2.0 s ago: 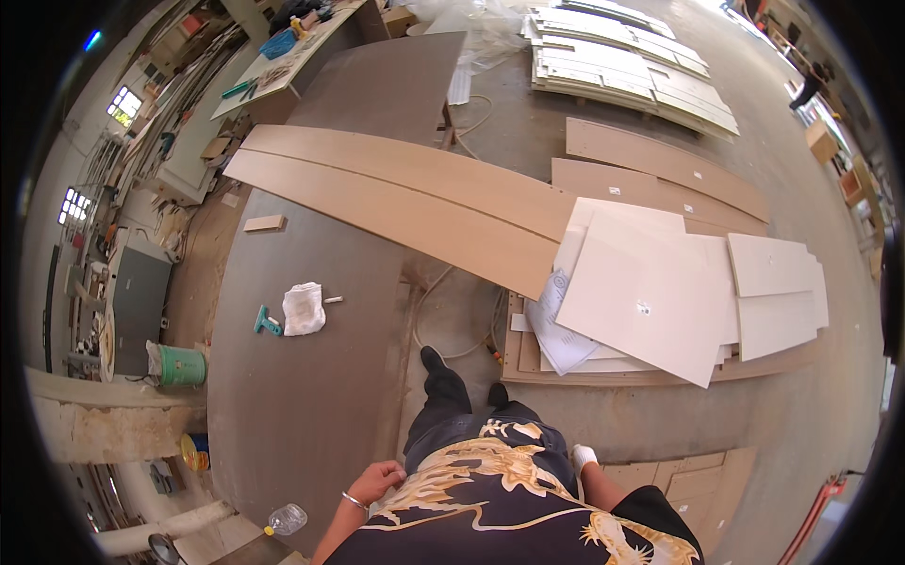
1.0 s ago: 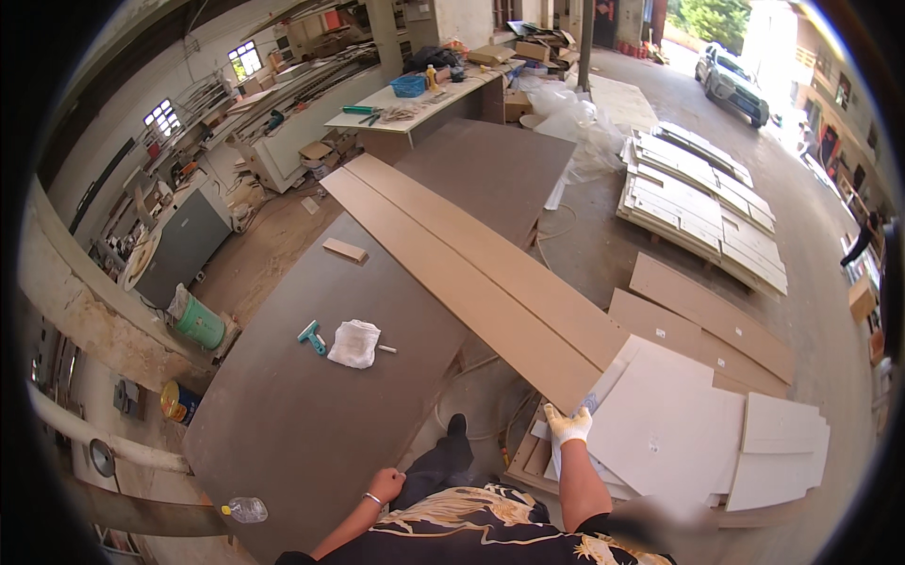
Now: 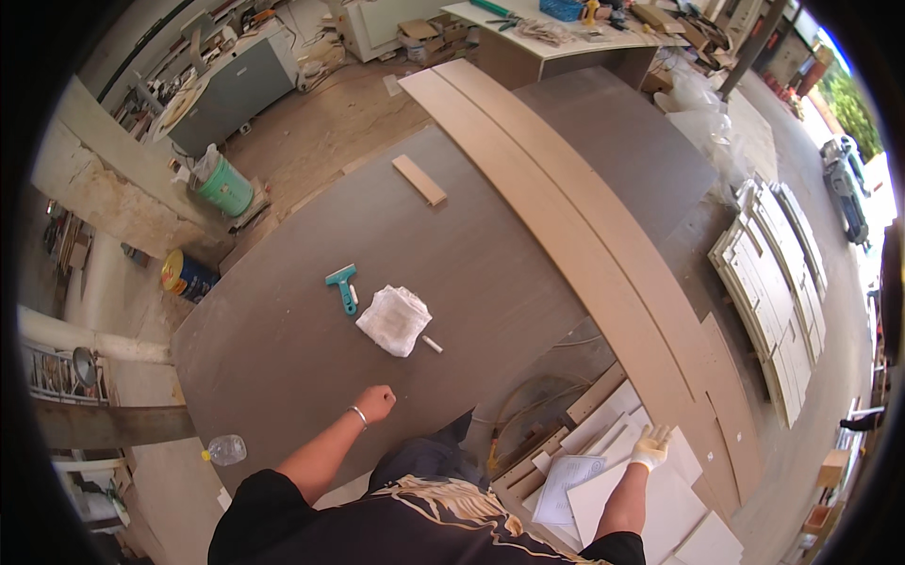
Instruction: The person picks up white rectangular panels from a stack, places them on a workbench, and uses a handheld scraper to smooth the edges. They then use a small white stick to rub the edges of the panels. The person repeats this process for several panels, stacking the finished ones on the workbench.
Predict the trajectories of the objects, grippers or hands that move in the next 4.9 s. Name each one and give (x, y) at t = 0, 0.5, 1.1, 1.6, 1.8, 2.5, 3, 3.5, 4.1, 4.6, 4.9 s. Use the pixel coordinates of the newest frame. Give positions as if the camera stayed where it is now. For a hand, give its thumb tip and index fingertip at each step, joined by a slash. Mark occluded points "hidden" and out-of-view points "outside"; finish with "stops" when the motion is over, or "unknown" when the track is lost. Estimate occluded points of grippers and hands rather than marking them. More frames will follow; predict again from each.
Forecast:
white cloth: (393, 319) (395, 311) (416, 273) stops
small white stick: (433, 343) (433, 343) (426, 350) (387, 290) stops
yellow air blow gun with hose: (492, 460) (492, 460) (492, 460) (492, 460) (492, 460) (492, 460) (492, 460) (492, 460) (492, 460) (461, 488) (507, 546)
left hand: (392, 396)/(390, 401) (404, 343)/(404, 330) (428, 355)/(427, 347) (406, 332)/(412, 308) (421, 325)/(428, 299) (378, 467)/(365, 449) (316, 486)/(303, 473) (402, 443)/(409, 422) (398, 438)/(401, 409) (406, 432)/(419, 407) (420, 463)/(427, 440)
right hand: (670, 440)/(672, 429) (520, 477)/(518, 467) (542, 501)/(544, 491) (551, 486)/(553, 474) (558, 480)/(559, 468) (532, 488)/(530, 479) (498, 507)/(497, 495) (445, 502)/(446, 496) (488, 451)/(482, 446) (461, 480)/(459, 475) (501, 540)/(521, 532)

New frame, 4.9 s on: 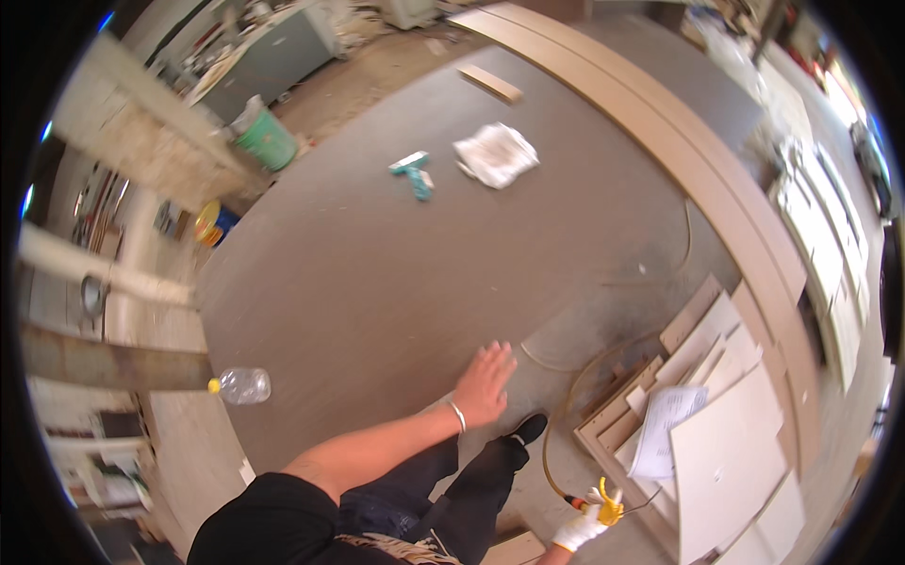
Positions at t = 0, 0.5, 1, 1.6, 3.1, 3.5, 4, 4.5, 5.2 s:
clear plastic bottle with yellow cap: (243, 386) (243, 386) (217, 376) (225, 349) (400, 356) (468, 215) (493, 188) stops
yellow air blow gun with hose: (608, 506) (492, 415) (413, 465) (482, 470) outside outside outside outside outside
printed paper sheets: (662, 428) (662, 428) (662, 428) (662, 428) (662, 428) (662, 428) (662, 428) (662, 428) (640, 426)
left hand: (502, 394)/(513, 358) (301, 421)/(280, 412) (268, 374)/(236, 377) (251, 350)/(237, 342) (413, 348)/(393, 332) (468, 228)/(446, 214) (489, 266)/(478, 255) (558, 439)/(562, 427) (617, 405)/(610, 407)
right hand: (593, 502)/(616, 490) (506, 416)/(510, 422) (444, 453)/(461, 451) (501, 475)/(508, 477) (540, 561)/(542, 550) outside/(526, 562) outside (587, 553)/(578, 553) outside

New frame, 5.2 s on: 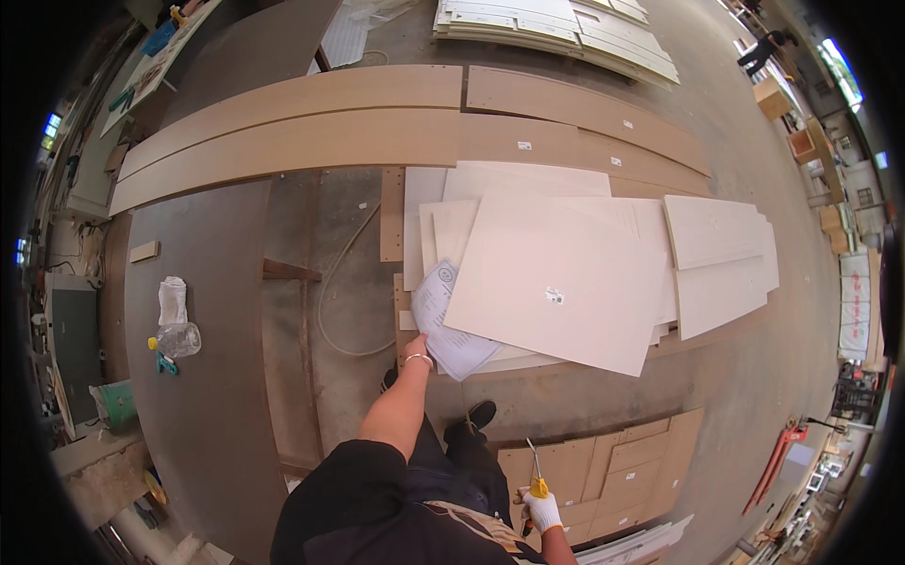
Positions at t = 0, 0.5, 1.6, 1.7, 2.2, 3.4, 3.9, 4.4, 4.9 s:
yellow air blow gun with hose: (539, 486) (514, 444) (495, 416) (497, 415) (495, 407) (426, 453) (473, 517) outside (498, 551)
printed paper sheets: (447, 328) (456, 323) (367, 342) (361, 337) (216, 224) (231, 220) (519, 435) (502, 552) (550, 550)
left hand: (423, 327)/(424, 331) (450, 332)/(444, 337) (346, 333)/(340, 321) (341, 333)/(334, 318) (233, 273)/(233, 271) (242, 230)/(239, 226) (492, 429)/(494, 426) (509, 554)/(514, 563) (559, 543)/(566, 558)
right hand: (523, 490)/(520, 493) (497, 452)/(497, 453) (485, 424)/(488, 427) (482, 426)/(484, 429) (469, 418)/(469, 415) (421, 458)/(422, 454) (465, 514)/(467, 507) (493, 564)/(493, 561) (502, 546)/(502, 541)

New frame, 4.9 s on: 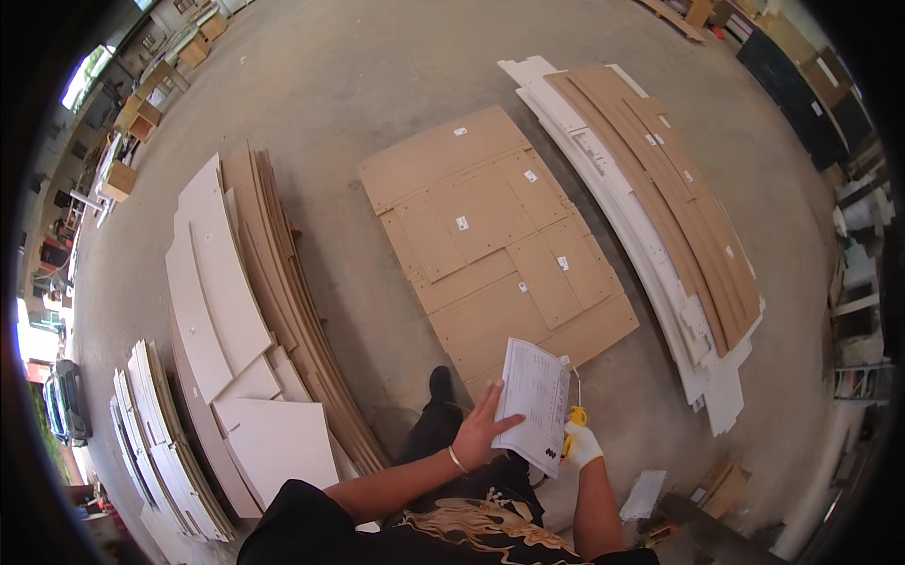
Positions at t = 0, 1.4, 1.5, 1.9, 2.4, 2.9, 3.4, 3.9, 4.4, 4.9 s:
yellow air blow gun with hose: (575, 418) (524, 390) (504, 405) (468, 455) (389, 391) (340, 416) (405, 439) (369, 397) (423, 452) (400, 412)
printed paper sheets: (534, 404) (464, 308) stops
wide white panel with label: (283, 449) (283, 449) (283, 449) (283, 449) (283, 449) (310, 474) (348, 488) (345, 517) (331, 509) (388, 538)
left hand: (501, 434)/(522, 417) (408, 387)/(410, 385) (385, 376)/(388, 376) (432, 495)/(434, 493) (417, 534)/(419, 533) (373, 526)/(383, 534) (423, 522)/(437, 520) (397, 554)/(421, 547) (395, 553)/(415, 546) outside/(473, 561)
right hand: (565, 420)/(562, 416) (517, 412)/(511, 401) (507, 422)/(489, 410) (478, 469)/(465, 464) (398, 406)/(400, 405) (352, 431)/(359, 436) (411, 457)/(423, 450) (376, 411)/(382, 415) (432, 458)/(434, 452) (399, 426)/(409, 430)

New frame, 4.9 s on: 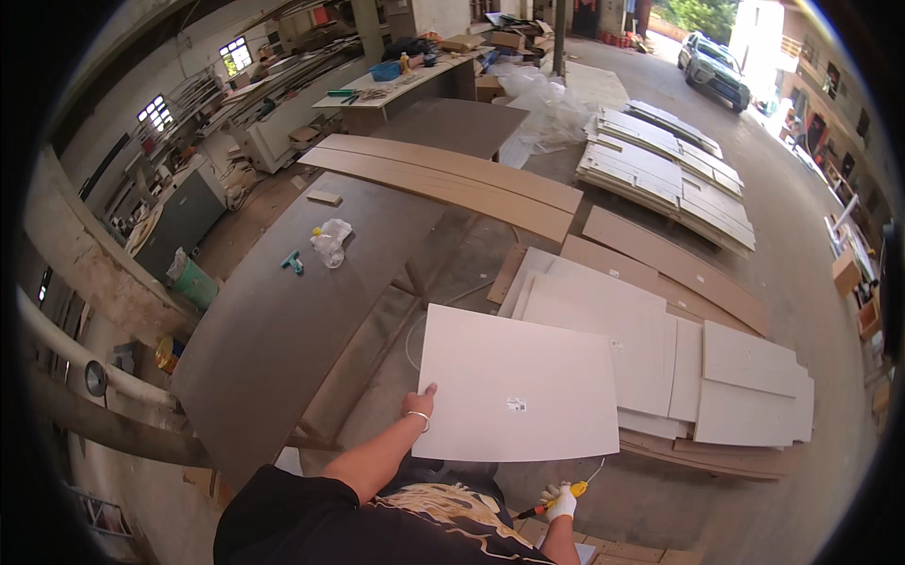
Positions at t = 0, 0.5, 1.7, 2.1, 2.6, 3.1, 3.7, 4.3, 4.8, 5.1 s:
yellow air blow gun with hose: (575, 490) (536, 443) (366, 454) (410, 447) (475, 450) (586, 477) (664, 492) (659, 486) (668, 486) (594, 475)
wide white panel with label: (518, 388) (419, 380) (249, 361) (305, 347) stops
long narrow white panel with label: (751, 360) (751, 360) (751, 360) (751, 360) (751, 360) (751, 360) (751, 360) (747, 369) (683, 395) (627, 391)
left hand: (435, 383)/(420, 400) (356, 401)/(353, 415) (278, 429)/(267, 412) (319, 408)/(308, 380) (477, 371)/(477, 384) (553, 389)/(551, 396) (650, 386)/(644, 386) (681, 383)/(663, 377) (559, 393)/(550, 399) (487, 376)/(481, 391)
right hand: (569, 479)/(557, 478) (522, 437)/(518, 441) (369, 461)/(372, 456) (413, 466)/(415, 464) (477, 469)/(474, 460) (578, 481)/(572, 487) (661, 486)/(655, 488) (658, 479)/(650, 484) (659, 490)/(657, 496) (592, 478)/(595, 480)

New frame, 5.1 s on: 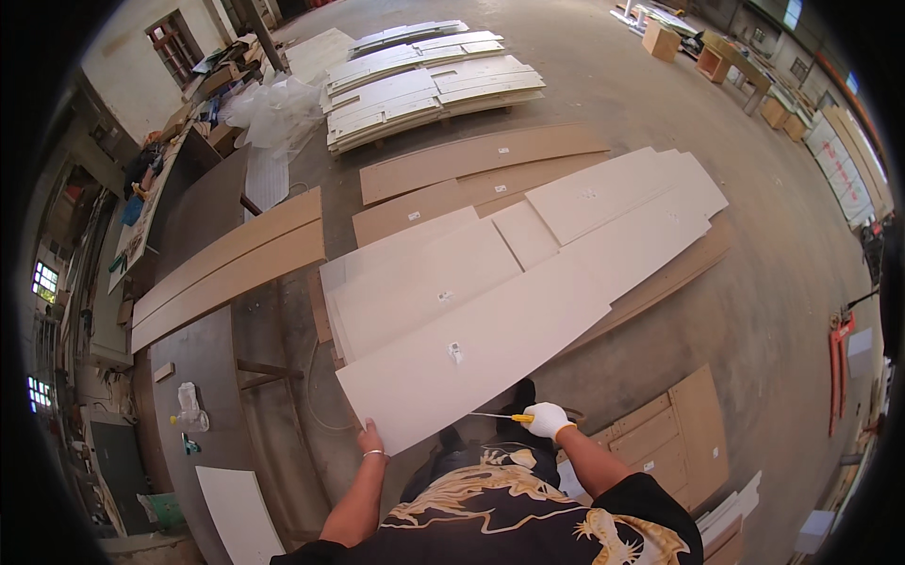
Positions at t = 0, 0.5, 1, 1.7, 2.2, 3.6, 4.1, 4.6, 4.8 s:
yellow air blow gun with hose: (522, 418) (583, 380) (564, 366) (336, 414) (282, 476) (551, 389) (488, 458) (514, 421) (530, 420)
long narrow white panel with label: (474, 346) (437, 393) (431, 416) (284, 538) (277, 542) (245, 493) stops
wide white panel with label: (428, 290) (428, 290) (428, 290) (428, 290) (428, 290) (428, 290) (442, 305) (430, 358) (403, 364)
left hand: (364, 415)/(375, 425) (334, 467)/(348, 481) (358, 493)/(378, 501) outside outside (367, 418)/(363, 414) (387, 397)/(369, 402) (374, 426)/(389, 434) (343, 418)/(353, 430)
right hand: (521, 423)/(528, 420) (566, 382)/(566, 388) (553, 354)/(546, 358) (329, 427)/(331, 424) (284, 491)/(285, 485) (538, 389)/(533, 394) (487, 460)/(493, 460) (509, 428)/(513, 434) (512, 436)/(517, 439)

